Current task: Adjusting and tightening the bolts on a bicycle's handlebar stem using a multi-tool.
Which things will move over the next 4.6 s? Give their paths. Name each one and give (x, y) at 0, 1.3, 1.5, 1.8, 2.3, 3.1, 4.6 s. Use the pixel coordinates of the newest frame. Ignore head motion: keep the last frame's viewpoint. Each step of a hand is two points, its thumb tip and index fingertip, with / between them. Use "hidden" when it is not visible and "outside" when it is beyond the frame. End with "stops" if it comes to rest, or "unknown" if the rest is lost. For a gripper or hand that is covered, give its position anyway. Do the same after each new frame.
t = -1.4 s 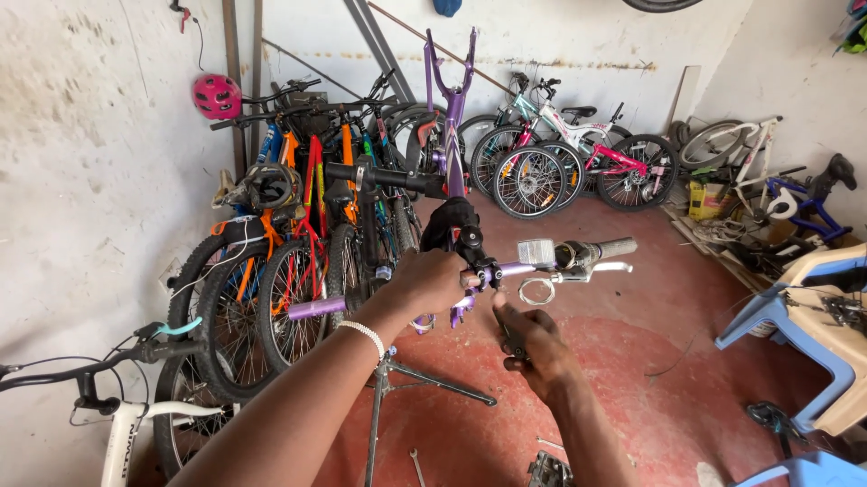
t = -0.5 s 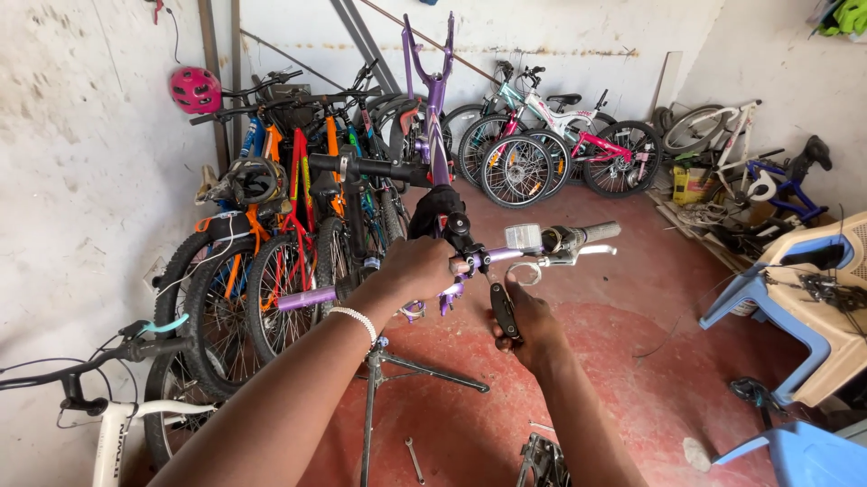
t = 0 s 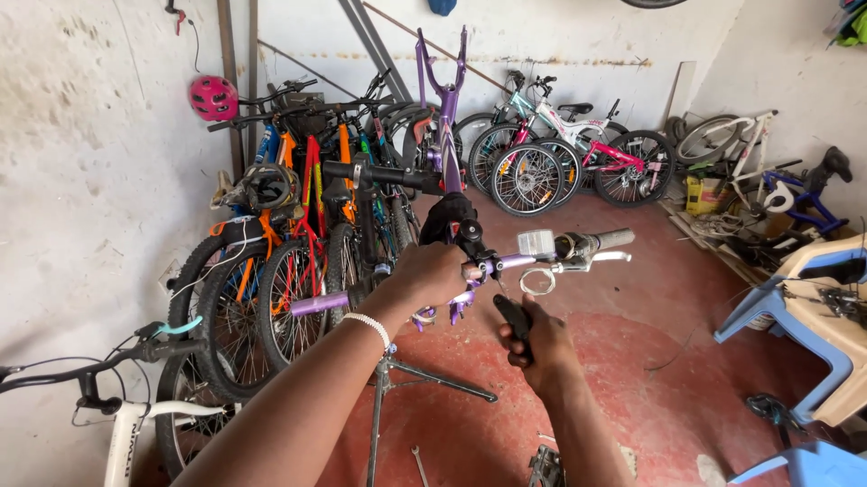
black folding multi-tool: (512, 321) (518, 308) (516, 298) (498, 287) (494, 295) (496, 305) (504, 294)
purple bicycle handlebar: (485, 268) (485, 258) (485, 250) (467, 244) stops
left hand: (468, 271)/(461, 280) (451, 264)/(459, 269) (454, 260)/(456, 263) (476, 249)/(471, 269) (481, 271)/(492, 266) (492, 281)/(488, 284) (468, 257)/(475, 255)
right hand: (526, 298)/(508, 320) (498, 300)/(506, 319) (497, 292)/(502, 314) (485, 282)/(490, 315) (525, 278)/(507, 317) (504, 283)/(512, 296) (525, 280)/(483, 301)

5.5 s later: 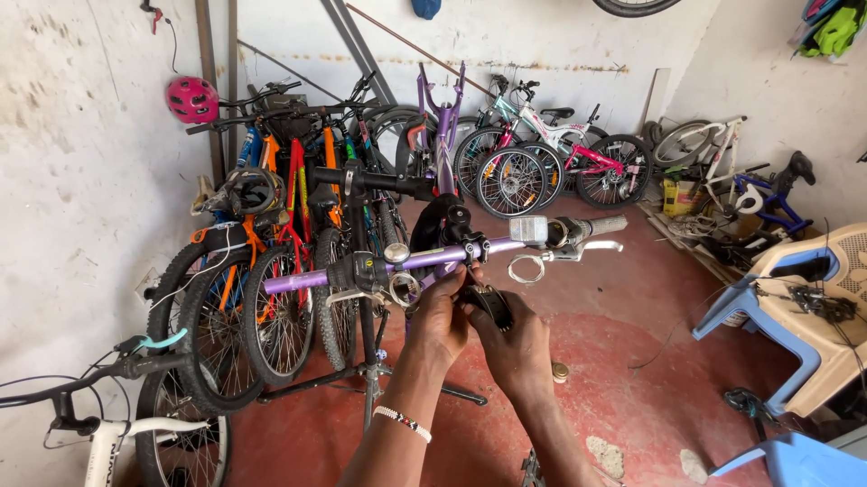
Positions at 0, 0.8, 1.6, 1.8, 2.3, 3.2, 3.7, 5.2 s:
black folding multi-tool: (490, 304) (484, 300) (487, 303) (483, 305) (484, 308) (480, 314) (488, 301) (489, 352)
purple bicycle handlebar: (470, 250) (470, 250) (470, 250) (470, 250) (470, 250) (470, 250) (470, 250) (465, 279)
left hand: (465, 265)/(468, 260) (462, 307)/(478, 274) (478, 285)/(488, 281) (477, 276)/(482, 294) (485, 275)/(476, 279) (489, 284)/(480, 281) (475, 277)/(466, 303) (442, 285)/(438, 301)
right hand: (472, 307)/(484, 317) (472, 304)/(493, 317) (498, 282)/(492, 322) (488, 291)/(494, 303) (505, 283)/(496, 310) (490, 279)/(492, 306) (479, 296)/(490, 322) (475, 356)/(487, 334)

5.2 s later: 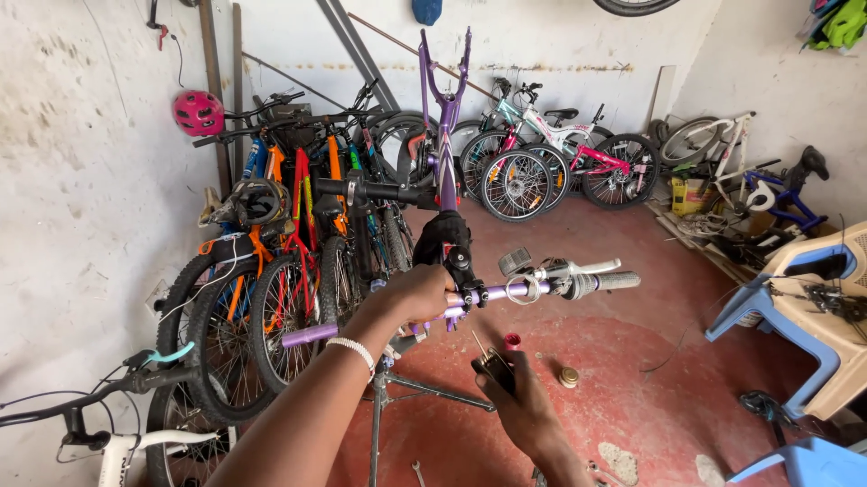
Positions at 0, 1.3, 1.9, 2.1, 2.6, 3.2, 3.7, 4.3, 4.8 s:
black folding multi-tool: (496, 371) (522, 302) (520, 297) (519, 302) (527, 304) (520, 337) (507, 323) (496, 315) (509, 333)
purple bicycle handlebar: (470, 296) (471, 270) (472, 277) (473, 283) (481, 285) (490, 292) stops
left hand: (447, 303)/(442, 319) (440, 287)/(454, 261) (449, 298)/(446, 270) (466, 302)/(450, 306) (475, 305)/(463, 287) (479, 306)/(467, 306) (476, 299)/(465, 299) (474, 294)/(463, 293) (475, 301)/(466, 300)
right hand: (481, 375)/(494, 351) (494, 278)/(504, 273) (493, 278)/(506, 260) (492, 282)/(504, 265) (502, 288)/(511, 270) (497, 345)/(520, 330) (499, 334)/(495, 309) (484, 324)/(491, 316) (514, 301)/(493, 334)

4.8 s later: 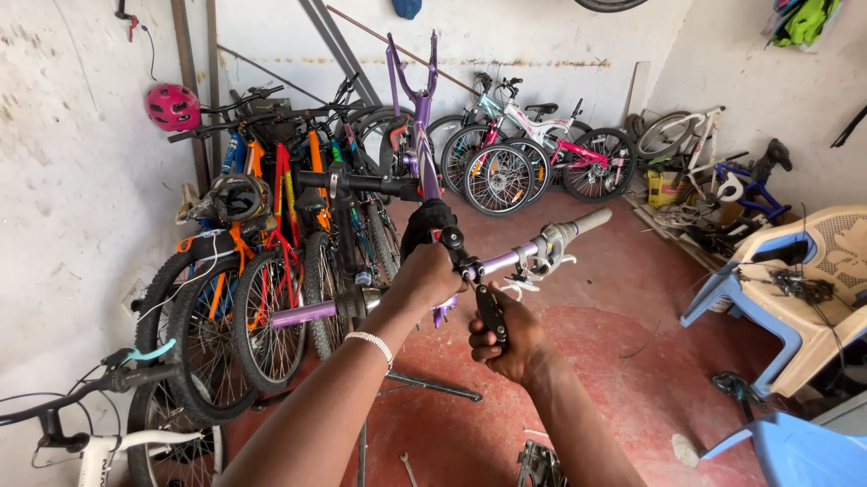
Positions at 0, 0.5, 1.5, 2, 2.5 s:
right hand: (495, 283)/(475, 315) (473, 308)/(487, 314) (467, 332)/(500, 300) (470, 312)/(486, 320) (486, 289)/(472, 319)

